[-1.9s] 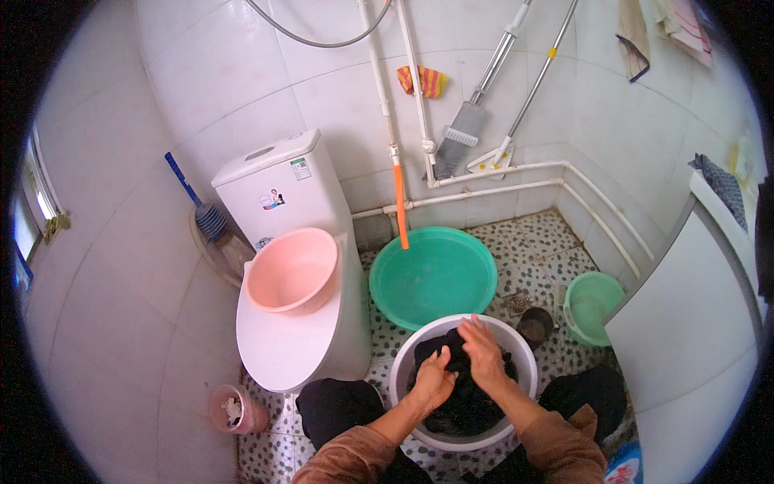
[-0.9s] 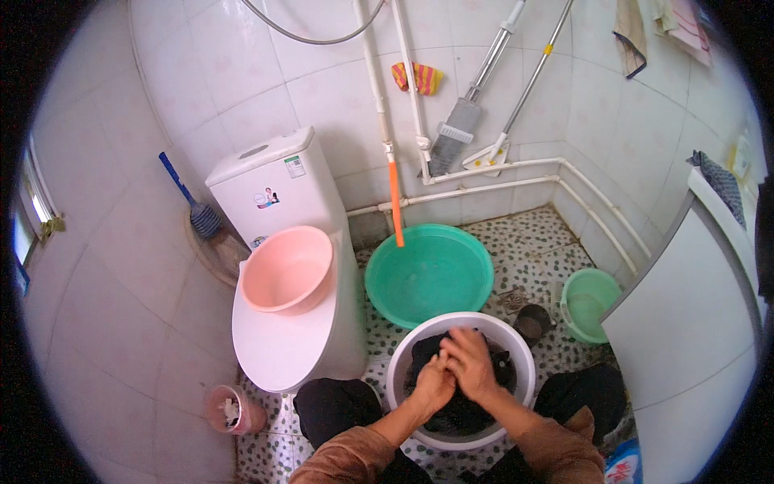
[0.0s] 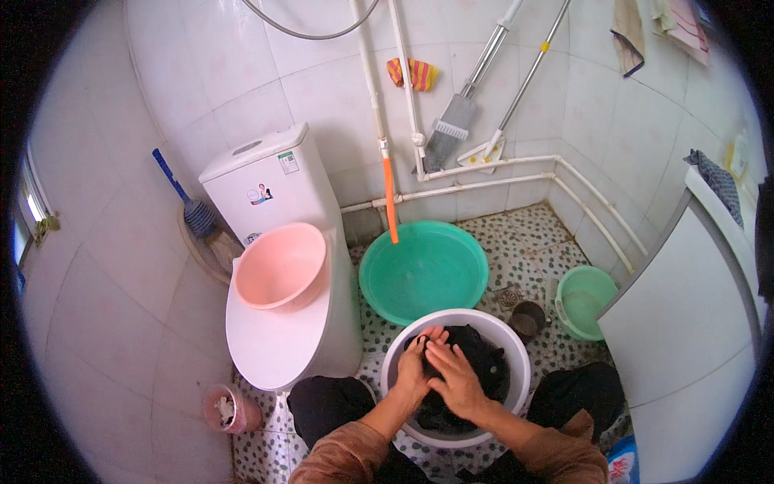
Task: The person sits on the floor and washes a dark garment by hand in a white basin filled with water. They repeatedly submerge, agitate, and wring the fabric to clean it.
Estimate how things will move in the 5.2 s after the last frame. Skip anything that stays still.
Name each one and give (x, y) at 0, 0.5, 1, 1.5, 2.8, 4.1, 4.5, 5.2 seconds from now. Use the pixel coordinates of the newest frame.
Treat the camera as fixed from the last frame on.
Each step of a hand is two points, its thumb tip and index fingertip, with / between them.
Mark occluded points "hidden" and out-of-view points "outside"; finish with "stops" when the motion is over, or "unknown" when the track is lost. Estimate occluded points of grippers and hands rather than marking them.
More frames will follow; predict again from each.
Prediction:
dark wet garment: (469, 368) (454, 381) (452, 381) (454, 378) (450, 375) (451, 387) (453, 377) (449, 389)
left hand: (423, 339)/(434, 330) (441, 355)/(433, 334) (447, 379)/(443, 359) (432, 363)/(407, 344) (462, 405)/(454, 396) (437, 359)/(427, 353) (439, 366)/(435, 347) (455, 392)/(442, 372)
right hand: (431, 380)/(428, 352) (464, 355)/(470, 336) (455, 381)/(459, 353) (469, 353)/(484, 344) (457, 387)/(459, 363) (461, 349)/(480, 347) (475, 342)/(481, 341) (447, 364)/(447, 355)

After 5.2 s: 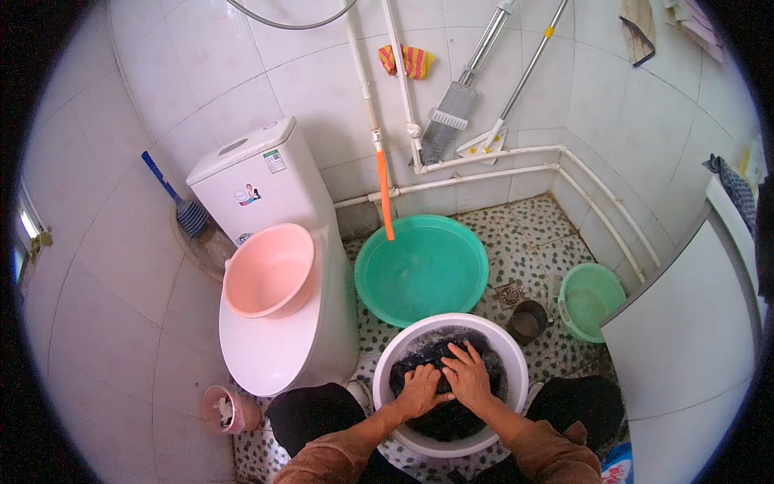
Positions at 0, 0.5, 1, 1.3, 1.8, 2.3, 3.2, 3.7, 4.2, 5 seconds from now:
left hand: (452, 397)/(439, 376) (436, 364)/(427, 353) (436, 416)/(438, 381) (445, 396)/(444, 362) (441, 371)/(431, 358) (435, 398)/(434, 378) (426, 334)/(441, 343) (422, 340)/(437, 350) (428, 344)/(443, 350) (433, 349)/(445, 354)
right hand: (445, 370)/(445, 360) (465, 354)/(463, 349) (451, 396)/(459, 368) (453, 374)/(455, 359) (473, 337)/(478, 327) (462, 367)/(480, 359) (416, 390)/(436, 384) (422, 383)/(434, 383) (433, 377)/(441, 375) (449, 363)/(458, 365)

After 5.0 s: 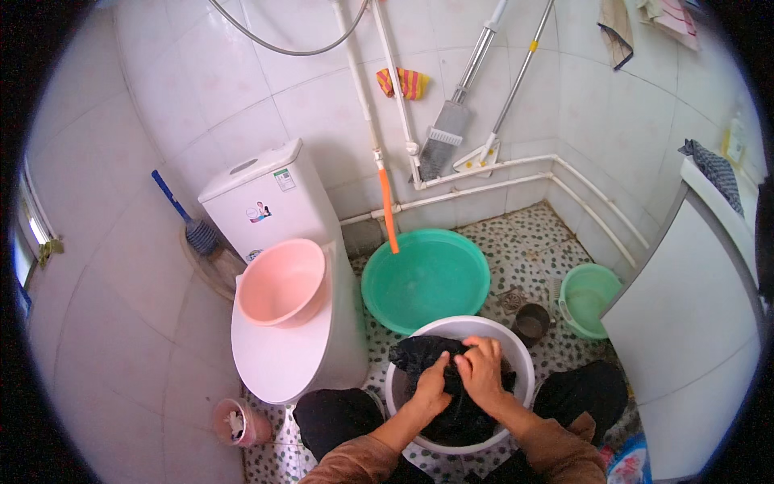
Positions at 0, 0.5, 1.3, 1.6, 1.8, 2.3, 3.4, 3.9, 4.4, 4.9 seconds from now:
right hand: (458, 361)/(466, 363) (446, 384)/(452, 379) (467, 358)/(474, 356) (451, 379)/(457, 375) (464, 360)/(471, 358) (461, 363)/(469, 361) (449, 385)/(455, 381) (449, 385)/(456, 381) (468, 357)/(474, 354) (467, 360)/(475, 359)

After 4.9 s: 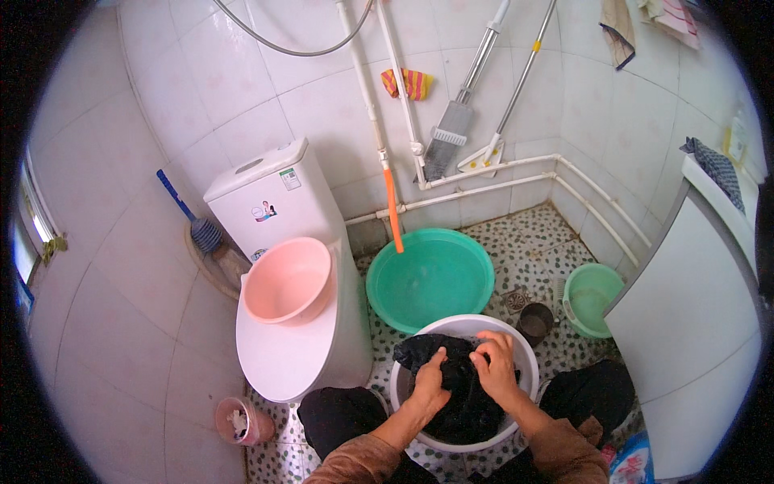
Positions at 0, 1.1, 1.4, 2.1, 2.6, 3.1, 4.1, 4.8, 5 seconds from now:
left hand: (441, 346)/(449, 355) (435, 348)/(441, 357) (444, 347)/(451, 357) (436, 350)/(444, 358) (438, 351)/(445, 357) (439, 351)/(448, 358) (444, 345)/(448, 360) (432, 357)/(418, 354) (438, 352)/(427, 347)
right hand: (469, 359)/(477, 357) (448, 383)/(456, 379) (469, 356)/(475, 353) (446, 388)/(453, 384) (449, 384)/(456, 381) (451, 381)/(458, 378) (465, 363)/(471, 359) (450, 370)/(456, 357) (470, 355)/(469, 352)

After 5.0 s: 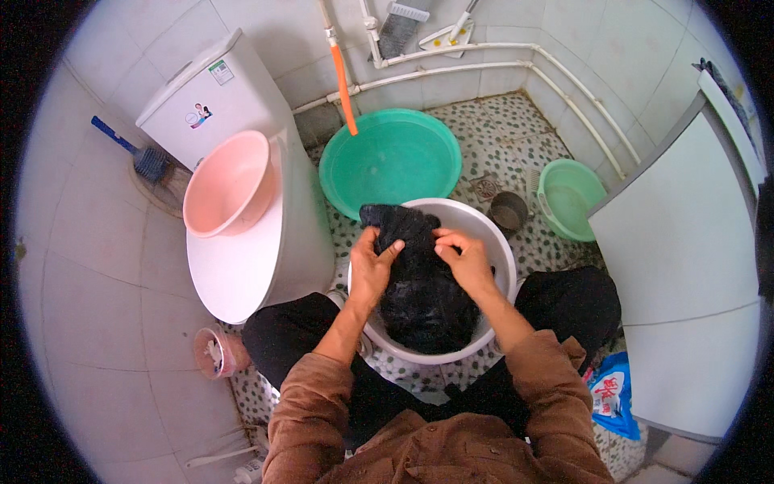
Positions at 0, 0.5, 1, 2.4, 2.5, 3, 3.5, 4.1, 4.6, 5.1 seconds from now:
dark wet garment: (421, 284) (437, 285) (430, 284) (431, 296) (430, 297) (435, 289) (428, 282) (433, 291) (427, 284) (431, 277)
left hand: (401, 243)/(388, 238) (435, 327)/(424, 272) (434, 295)/(418, 256) (434, 294)/(408, 266) (431, 283)/(406, 263) (438, 273)/(416, 237) (440, 317)/(417, 281) (429, 262)/(409, 246) (429, 272)/(410, 234) (431, 302)/(408, 277)
right hand: (439, 247)/(438, 243) (447, 289)/(454, 256) (435, 269)/(441, 250) (431, 275)/(441, 264) (430, 265)/(442, 262) (456, 249)/(453, 236) (449, 310)/(450, 272) (435, 265)/(448, 251) (442, 268)/(449, 231) (439, 318)/(452, 286)

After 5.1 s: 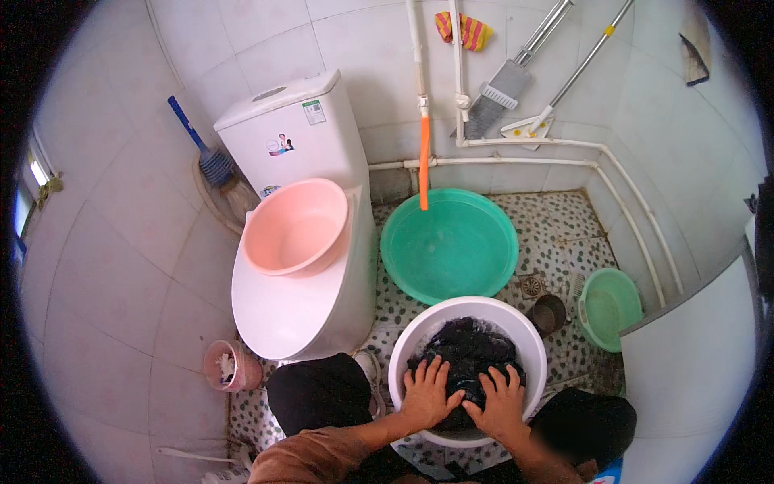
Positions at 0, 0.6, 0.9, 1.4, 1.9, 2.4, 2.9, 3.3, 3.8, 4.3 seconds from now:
left hand: (460, 389)/(445, 362) (459, 352)/(443, 344) (435, 350)/(423, 348) (448, 338)/(441, 339) (454, 369)/(453, 359) (460, 377)/(453, 337) (464, 344)/(451, 334) (472, 364)/(471, 332) (466, 391)/(457, 351) (465, 343)/(456, 336)
right hand: (464, 405)/(483, 378) (470, 365)/(482, 362) (488, 354)/(508, 344) (478, 350)/(482, 350) (499, 369)/(505, 357) (465, 371)/(478, 356) (472, 346)/(480, 344) (490, 358)/(499, 346) (478, 387)/(501, 360) (474, 362)/(484, 350)

